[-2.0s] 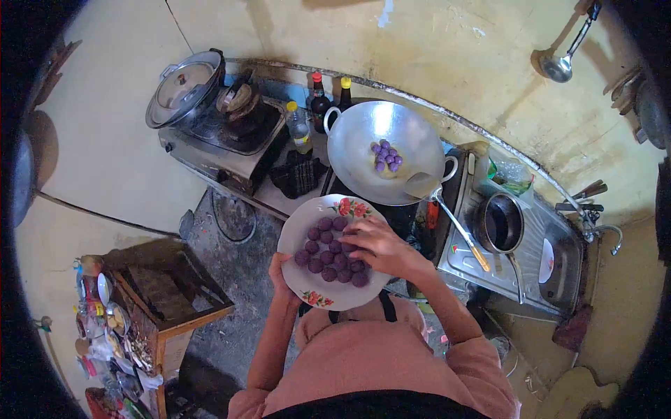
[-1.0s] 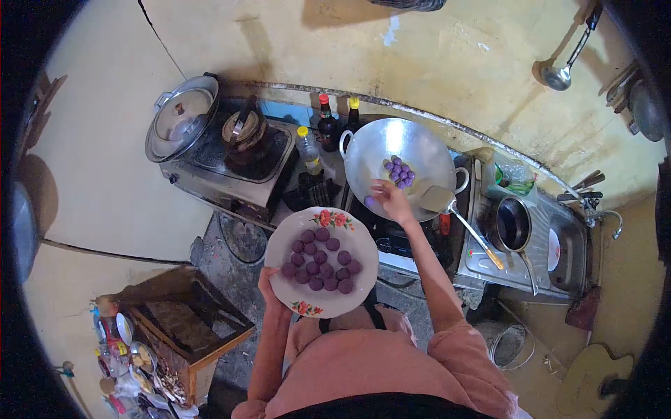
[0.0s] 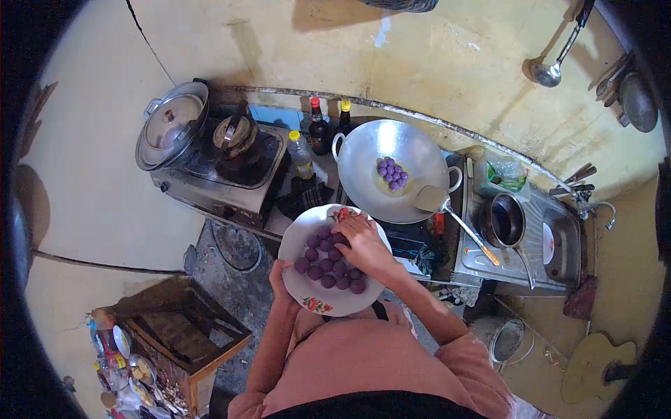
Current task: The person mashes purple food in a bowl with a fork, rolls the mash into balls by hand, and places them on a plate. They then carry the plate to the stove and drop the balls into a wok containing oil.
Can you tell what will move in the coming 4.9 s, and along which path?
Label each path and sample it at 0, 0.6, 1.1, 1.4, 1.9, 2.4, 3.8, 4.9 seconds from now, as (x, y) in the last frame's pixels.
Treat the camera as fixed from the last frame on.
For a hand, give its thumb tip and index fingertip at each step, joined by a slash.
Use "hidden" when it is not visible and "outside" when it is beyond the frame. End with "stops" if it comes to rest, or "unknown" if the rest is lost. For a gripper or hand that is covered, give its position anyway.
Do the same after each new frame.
white floral plate: (335, 260) (325, 259) (328, 259) (334, 261) (331, 267) (322, 269) (337, 267) (326, 267)
purple ball: (324, 231) (312, 232) (315, 232) (321, 232) (318, 240) (307, 243) (325, 238) (312, 239)
purple ball: (313, 242) (303, 242) (305, 242) (311, 243) (308, 250) (297, 254) (315, 250) (302, 250)
purple ball: (311, 255) (301, 255) (304, 256) (309, 257) (307, 264) (298, 266) (313, 262) (302, 264)
purple ball: (302, 265) (292, 265) (294, 266) (300, 268) (299, 274) (289, 278) (304, 274) (293, 275)
purple ball: (315, 272) (304, 273) (307, 273) (314, 276) (312, 282) (303, 284) (318, 281) (307, 282)
purple ball: (328, 281) (319, 279) (321, 280) (328, 283) (326, 288) (317, 290) (331, 288) (321, 289)
purple ball: (355, 273) (345, 271) (348, 272) (356, 274) (352, 280) (343, 280) (358, 280) (349, 279)
purple ball: (339, 237) (363, 187) (381, 148) hidden hidden hidden hidden hidden
purple ball: (342, 242) (339, 243) (342, 243) (349, 245) (398, 212) (374, 208) hidden hidden
purple ball: (326, 245) (315, 245) (317, 245) (324, 246) (321, 252) (310, 255) (331, 250) hidden
purple ball: (334, 255) (324, 253) (327, 254) (334, 256) (333, 260) (322, 262) hidden (345, 247)
purple ball: (326, 265) (315, 264) (319, 265) (325, 266) (323, 272) (312, 274) (329, 273) (324, 263)
purple ball: (340, 269) (329, 267) (332, 268) (339, 270) (336, 276) (326, 277) (343, 277) (338, 268)
left hand: (286, 260)/(304, 245) (276, 264)/(288, 252) (279, 263)/(295, 246) (284, 265)/(299, 249) (283, 272)/(296, 257) (273, 276)/(287, 260) (289, 270)/(305, 254) (277, 274)/(290, 257)
right hand: (339, 247)/(337, 229) (389, 216)/(388, 204) (370, 224)/(362, 210) (349, 253)/(348, 239) (392, 221)/(394, 209) (383, 206)/(381, 195) (333, 256)/(326, 230) (355, 244)/(343, 232)

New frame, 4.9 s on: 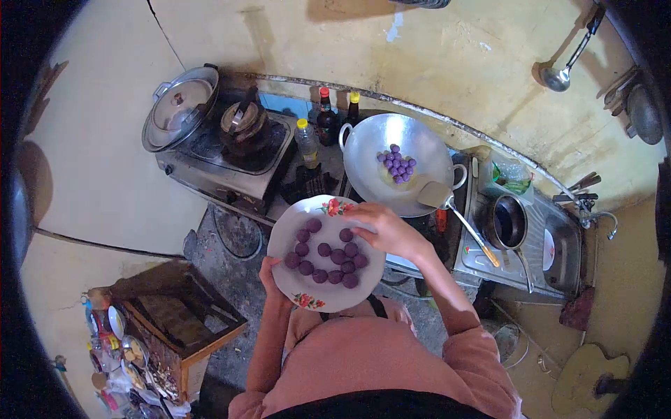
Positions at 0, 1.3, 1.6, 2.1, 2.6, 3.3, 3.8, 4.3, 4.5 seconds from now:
purple ball: (346, 235) (381, 198) (375, 157) hidden hidden hidden hidden hidden hidden
purple ball: (324, 249) (324, 248) (328, 245) (334, 244) (415, 198) (379, 182) hidden hidden hidden
right hand: (356, 232)/(345, 218) (391, 197)/(388, 191) (373, 208)/(367, 196) (333, 252)/(329, 238) (408, 207)/(407, 195) (394, 194)/(389, 182) (369, 251)/(350, 245) (370, 274)/(362, 248) (370, 274)/(361, 251)

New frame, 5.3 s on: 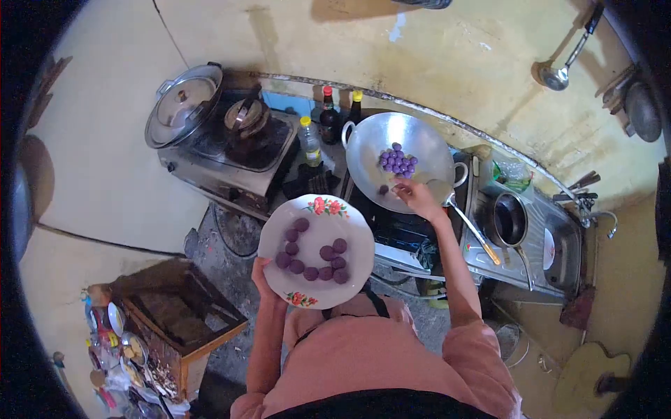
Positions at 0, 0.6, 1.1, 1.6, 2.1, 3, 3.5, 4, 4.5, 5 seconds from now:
white floral plate: (317, 251) (332, 250) (325, 250) (324, 249) (334, 250) (333, 247) (336, 244) (339, 242) (334, 243) (333, 245)
purple ball: (301, 224) (319, 221) (310, 224) (309, 222) (322, 221) (320, 218) (323, 214) (326, 212) (321, 214) (320, 215)
purple ball: (291, 235) (309, 233) (300, 234) (300, 232) (312, 231) (310, 229) (313, 225) (316, 223) (311, 225) (310, 226)
purple ball: (291, 248) (308, 245) (300, 246) (299, 246) (310, 244) (309, 241) (311, 238) (313, 236) (309, 238) (308, 240)
purple ball: (283, 260) (298, 257) (291, 258) (289, 256) (300, 255) (298, 252) (302, 249) (304, 247) (299, 248) (298, 251)
purple ball: (297, 267) (311, 264) (304, 265) (304, 263) (314, 263) (311, 260) (315, 257) (317, 255) (312, 257) (312, 258)
purple ball: (310, 273) (325, 272) (319, 272) (319, 271) (327, 271) (325, 268) (328, 265) (331, 264) (326, 266) (326, 267)
purple ball: (325, 273) (340, 274) (333, 272) (333, 271) (341, 272) (340, 269) (344, 266) (347, 264) (342, 264) (341, 266)
purple ball: (341, 275) (355, 277) (348, 276) (349, 274) (357, 276) (354, 273) (358, 270) (361, 269) (399, 222) (400, 192)
purple ball: (338, 263) (353, 264) (345, 263) (346, 261) (348, 261) (353, 261) (357, 257) (357, 254) (356, 252) (347, 219)
purple ball: (327, 252) (343, 253) (335, 252) (335, 250) (345, 250) (411, 206) hidden hidden hidden hidden
purple ball: (340, 245) (357, 248) (419, 203) hidden hidden hidden hidden hidden hidden hidden
left hand: (266, 259)/(279, 241) (281, 253)/(297, 237) (275, 255)/(289, 237) (274, 254)/(289, 238) (284, 251)/(299, 238) (283, 249)/(298, 233) (285, 244)/(302, 231) (287, 243)/(303, 229) (283, 245)/(300, 227) (281, 249)/(297, 232)
right hand: (396, 195)/(392, 184) (366, 255)/(351, 243) (417, 209)/(414, 196) (385, 215)/(379, 198) (347, 258)/(341, 247) (410, 203)/(411, 192) (371, 268)/(357, 244) (368, 280)/(361, 256) (401, 235)/(396, 219) (408, 200)/(406, 188)

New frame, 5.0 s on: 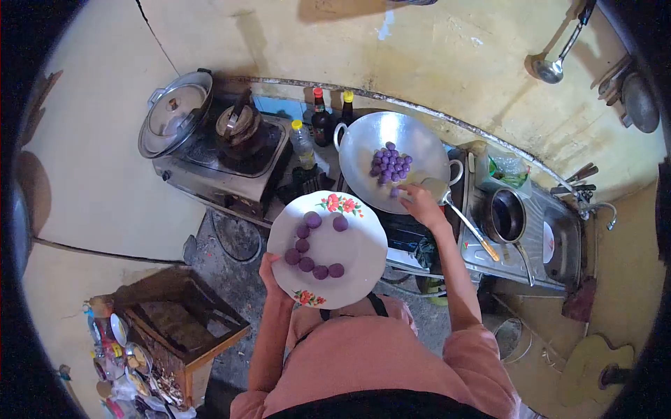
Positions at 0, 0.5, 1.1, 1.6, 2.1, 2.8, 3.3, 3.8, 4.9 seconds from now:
white floral plate: (327, 249) (333, 251) (336, 254) (337, 252) (337, 249) (335, 248) (317, 246) (310, 249) (304, 238)
purple ball: (312, 220) hidden hidden (332, 221) (332, 219) (329, 218) (308, 217) (299, 220) (289, 212)
purple ball: (302, 245) (308, 246) (313, 250) (327, 250) (346, 251) hidden hidden hidden hidden
purple ball: (292, 257) (299, 256) (303, 258) (311, 250) (321, 239) (340, 246) (321, 244) (313, 246) (305, 234)
purple ball: (306, 264) (312, 265) (315, 267) (316, 264) (317, 262) (314, 261) (297, 262) (289, 265) (286, 257)
purple ball: (321, 272) (326, 273) (329, 276) (330, 273) (330, 270) (327, 270) (310, 269) (303, 272) (300, 262)
purple ball: (335, 270) (341, 272) (345, 276) (345, 273) (345, 270) (342, 270) (325, 267) (319, 269) (313, 257)
purple ball: (340, 223) hidden hidden (346, 221) (361, 226) (355, 231) (334, 226) (325, 228) (314, 214)
left hand: (275, 255)/(290, 238) (283, 253)/(297, 237) (287, 254)/(305, 236) (287, 253)/(304, 236) (287, 250)/(304, 233) (284, 249)/(300, 231) (265, 252)/(281, 232) (258, 258)/(272, 238) (256, 254)/(265, 235)
right hand: (402, 200)/(400, 188) (332, 240)/(315, 230) (324, 246)/(315, 243) (344, 250)/(330, 247) (363, 259)/(346, 247) (363, 270)/(352, 256) (406, 211)/(404, 200) (391, 191)/(389, 184) (483, 254)/(490, 250)

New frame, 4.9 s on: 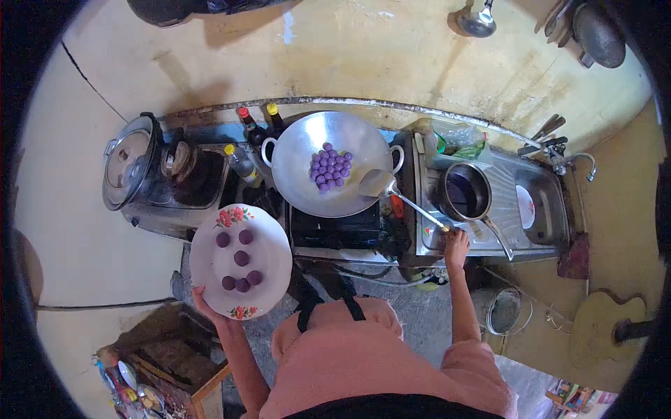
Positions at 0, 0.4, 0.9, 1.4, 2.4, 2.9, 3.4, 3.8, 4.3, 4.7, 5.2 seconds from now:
white floral plate: (241, 262) (235, 263) (226, 257) (218, 259) (209, 259) stops
metal spatula with orange handle: (408, 201) (407, 202) (363, 183) (340, 154) (374, 198) (360, 184) (334, 169) (347, 190) (387, 202) (373, 200) (345, 179)
purple ball: (222, 240) (216, 241) (207, 235) (199, 238) (190, 239) (190, 238) (189, 242) (190, 240) (196, 234) (193, 238) (192, 239)
purple ball: (241, 258) (235, 259) (226, 254) (219, 257) (209, 256) (209, 255) (208, 258) (208, 256) (215, 253) (212, 255) (211, 257)
purple ball: (229, 283) (223, 284) (214, 278) (206, 281) (198, 281) (199, 280) (198, 284) (198, 282) (203, 277) (200, 280) (201, 282)
purple ball: (242, 285) (238, 286) (227, 281) (220, 283) (211, 282) stops
purple ball: (254, 278) (249, 278) (239, 274) (232, 276) (223, 274) stops
purple ball: (245, 237) (239, 238) (231, 232) (222, 234) (212, 234) (212, 233) (210, 236) (211, 234) (218, 231) (215, 233) (213, 235)
left hand: (198, 285)/(208, 265) (195, 289)/(204, 268) (183, 281)/(194, 259) (177, 284)/(187, 264) (170, 285)/(179, 264) (171, 285)/(180, 265) (170, 288)/(179, 267) (170, 286)/(180, 266) (172, 281)/(184, 259) (171, 284)/(181, 262) (171, 286)/(181, 266)
right hand: (449, 236)/(456, 231) (458, 245)/(461, 236) (416, 222)/(414, 208) (386, 206)/(387, 186) (434, 248)/(430, 230) (408, 234)/(406, 211) (379, 205)/(378, 187) (413, 233)/(405, 213) (455, 241)/(446, 225) (427, 237)/(423, 220) (384, 222)/(386, 203)

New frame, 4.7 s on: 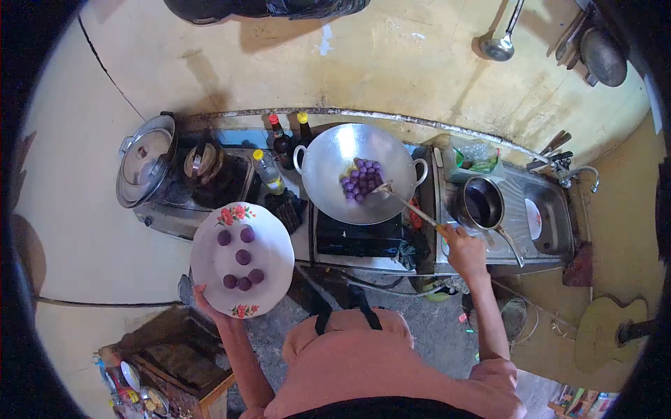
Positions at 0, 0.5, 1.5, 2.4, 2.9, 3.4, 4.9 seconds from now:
metal spatula with orange handle: (409, 206) (383, 187) (413, 219) (371, 197) (424, 217) (411, 207) (421, 221)
right hand: (453, 242)/(450, 227) (412, 229)/(414, 212) (458, 257)/(453, 241) (409, 241)/(405, 221) (472, 257)/(467, 239) (449, 250)/(444, 229) (464, 261)/(458, 239)

